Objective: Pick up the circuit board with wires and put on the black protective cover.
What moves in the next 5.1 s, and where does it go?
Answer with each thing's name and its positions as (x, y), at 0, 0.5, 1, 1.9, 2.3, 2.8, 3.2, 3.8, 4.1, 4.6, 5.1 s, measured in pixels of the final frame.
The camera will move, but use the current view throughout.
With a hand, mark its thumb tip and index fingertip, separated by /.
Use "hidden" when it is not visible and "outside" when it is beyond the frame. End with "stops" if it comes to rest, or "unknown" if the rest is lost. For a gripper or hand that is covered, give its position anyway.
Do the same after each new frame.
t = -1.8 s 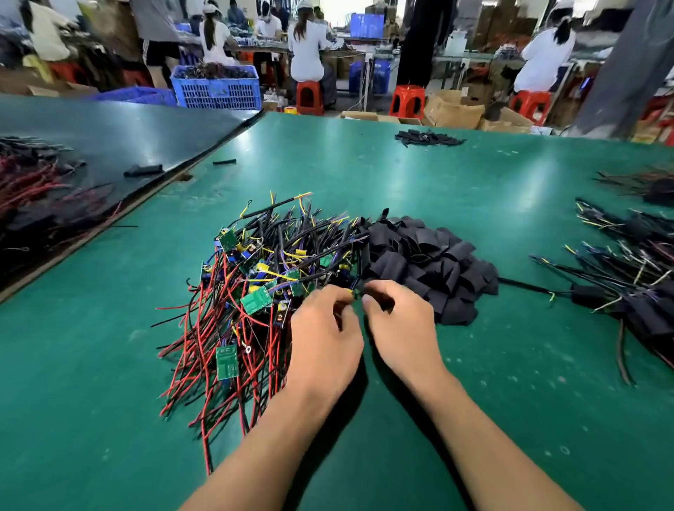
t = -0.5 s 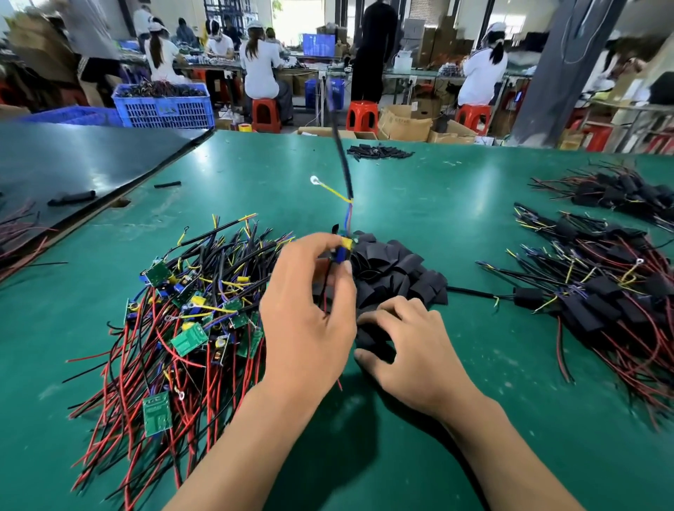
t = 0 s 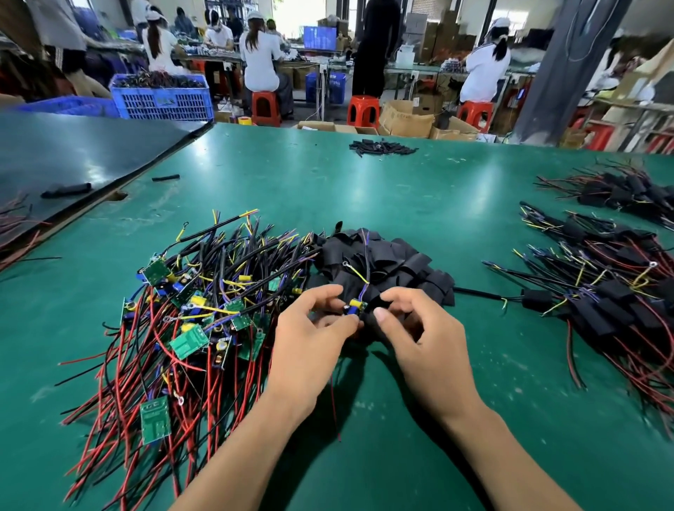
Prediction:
small circuit board with wires: (355, 309) (369, 311) (369, 314) (285, 282) (283, 282) (287, 283) (283, 282) (277, 280) (281, 282) (340, 302) (357, 310)
black protective sleeve: hidden hidden (393, 329) (433, 289) (419, 293) (428, 289) (413, 295) (410, 297) (407, 298) (405, 295) (392, 307)
left hand: (353, 322)/(344, 289) (365, 317)/(363, 304) (380, 327)/(372, 328) (313, 272)/(298, 272) (309, 271)/(285, 277) (314, 274)/(292, 272) (306, 273)/(294, 273) (301, 270)/(290, 275) (306, 271)/(299, 276) (355, 293)/(347, 299) (377, 313)/(375, 312)
right hand: (378, 314)/(380, 303) (373, 315)/(373, 300) (381, 316)/(381, 303) (427, 289)/(433, 275) (415, 291)/(419, 280) (427, 285)/(434, 279) (415, 295)/(418, 283) (407, 296)/(421, 288) (402, 297)/(419, 291) (406, 296)/(415, 284) (385, 308)/(393, 297)

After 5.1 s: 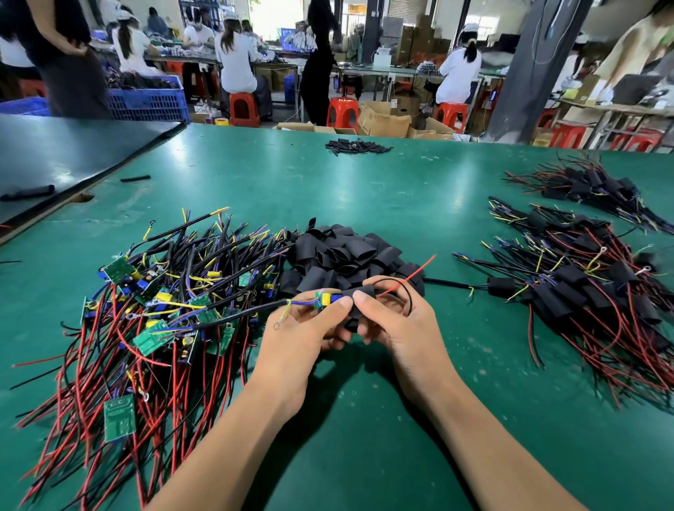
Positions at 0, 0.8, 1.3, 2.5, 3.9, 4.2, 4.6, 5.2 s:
small circuit board with wires: (327, 301) (324, 287) (323, 279) (335, 286) (333, 297) stops
black protective sleeve: (361, 296) (356, 284) (352, 284) (350, 287) (347, 295) stops
left hand: (347, 303)/(346, 302) (315, 282)/(332, 283) (311, 281)/(321, 275) (321, 287)/(335, 294) (330, 307)/(335, 297) (335, 307)/(340, 297) (334, 302)/(342, 288) (329, 300)/(332, 283)
right hand: (354, 298)/(362, 287) (358, 292)/(363, 281) (354, 296)/(360, 283) (357, 291)/(354, 276) (354, 300)/(346, 280) (353, 300)/(349, 287) (351, 298)/(346, 285) (364, 285)/(348, 278)

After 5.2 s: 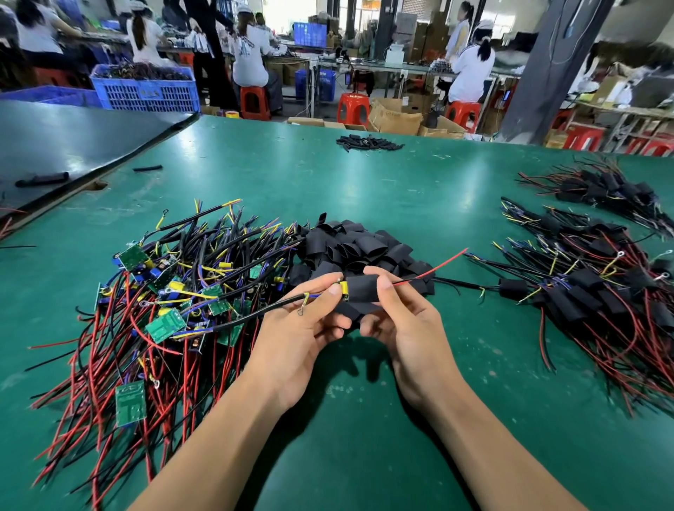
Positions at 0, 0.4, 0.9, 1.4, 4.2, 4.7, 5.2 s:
right hand: (376, 279)/(361, 270) (371, 280)/(356, 270) (378, 277)/(369, 268) (373, 278)/(362, 270) (356, 303)/(360, 314) (359, 306)/(366, 315) (370, 300)/(368, 309)

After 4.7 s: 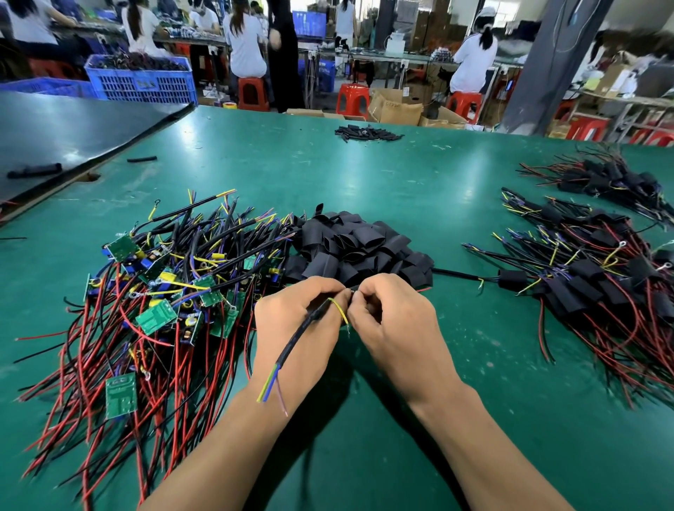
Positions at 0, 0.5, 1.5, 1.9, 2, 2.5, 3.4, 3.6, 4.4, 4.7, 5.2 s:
right hand: (355, 298)/(361, 307) (366, 292)/(364, 301) (368, 271)/(346, 261) (366, 275)/(345, 265) (364, 277)/(344, 267) (369, 268)/(355, 260) (365, 274)/(356, 273) (354, 290)/(346, 292) (357, 282)/(349, 290) (353, 291)/(350, 287) (368, 277)/(361, 276)

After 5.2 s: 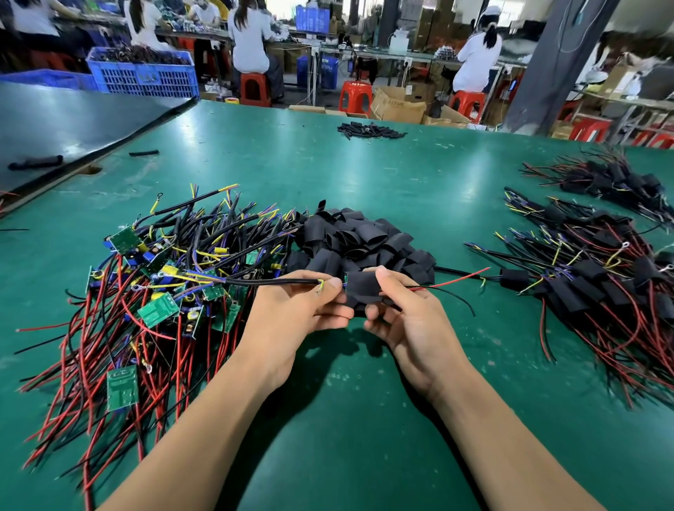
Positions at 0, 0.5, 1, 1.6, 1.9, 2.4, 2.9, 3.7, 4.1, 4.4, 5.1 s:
small circuit board with wires: (358, 287) (363, 292) (368, 299) (351, 295) (423, 257) (509, 279) (517, 285) stops
black protective sleeve: (362, 287) (364, 292) (368, 299) (351, 295) (423, 257) (509, 279) (517, 285) stops
black-sleeved circuit board with cable: (515, 279) (515, 279) (515, 279) (515, 279) (515, 279) hidden hidden (529, 295) (528, 291) (530, 283) hidden
left hand: (335, 283)/(337, 284) (345, 292)/(343, 288) (356, 299)/(354, 297) (333, 288)/(335, 280) (342, 282)/(342, 284) (344, 296)/(348, 299) (342, 299)/(348, 302) (343, 299)/(352, 304) stops
right hand: (371, 273)/(364, 272) (372, 273)/(358, 283) (369, 276)/(360, 296) (351, 298)/(338, 306) (429, 253)/(416, 261) (512, 268)/(496, 277) (465, 279)/(459, 259) (469, 272)/(465, 268) (506, 245)/(505, 246) (499, 248)/(505, 258) (441, 258)/(437, 236)

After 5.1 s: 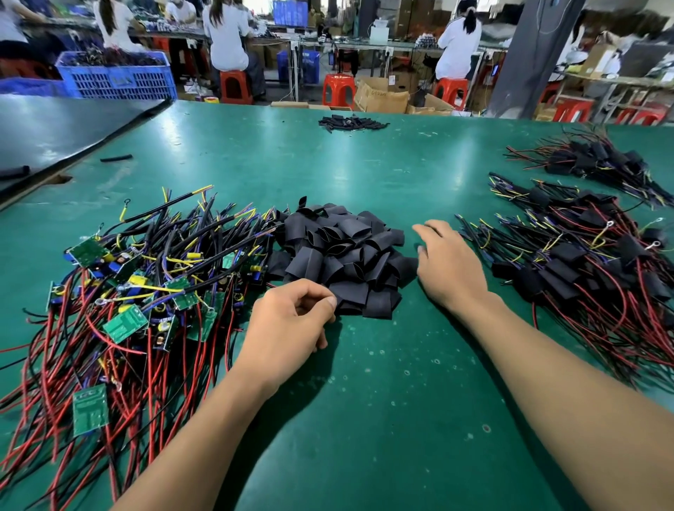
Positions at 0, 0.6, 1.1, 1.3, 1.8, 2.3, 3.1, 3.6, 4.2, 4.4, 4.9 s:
flat black sleeve: (428, 234) (408, 268) stops
small circuit board with wires: hidden hidden hidden hidden hidden (246, 292) (333, 286) (342, 280) (301, 276) (304, 279) (293, 265)
black protective sleeve: hidden hidden (391, 309) (391, 309) (391, 309) (391, 309) hidden hidden (409, 300) (413, 297) hidden
left hand: (328, 299)/(336, 304) (332, 305)/(338, 311) (342, 317)/(350, 321) (328, 305)/(336, 312) (274, 285)/(280, 282) (315, 292)/(323, 281) (315, 262)/(326, 297) (338, 288)/(333, 278) (295, 284)/(292, 272) (298, 286)/(296, 277) (294, 263)/(281, 266)
right hand: (427, 249)/(422, 227) (417, 262)/(414, 259) (418, 263)/(407, 251) (391, 255)/(382, 246) unknown

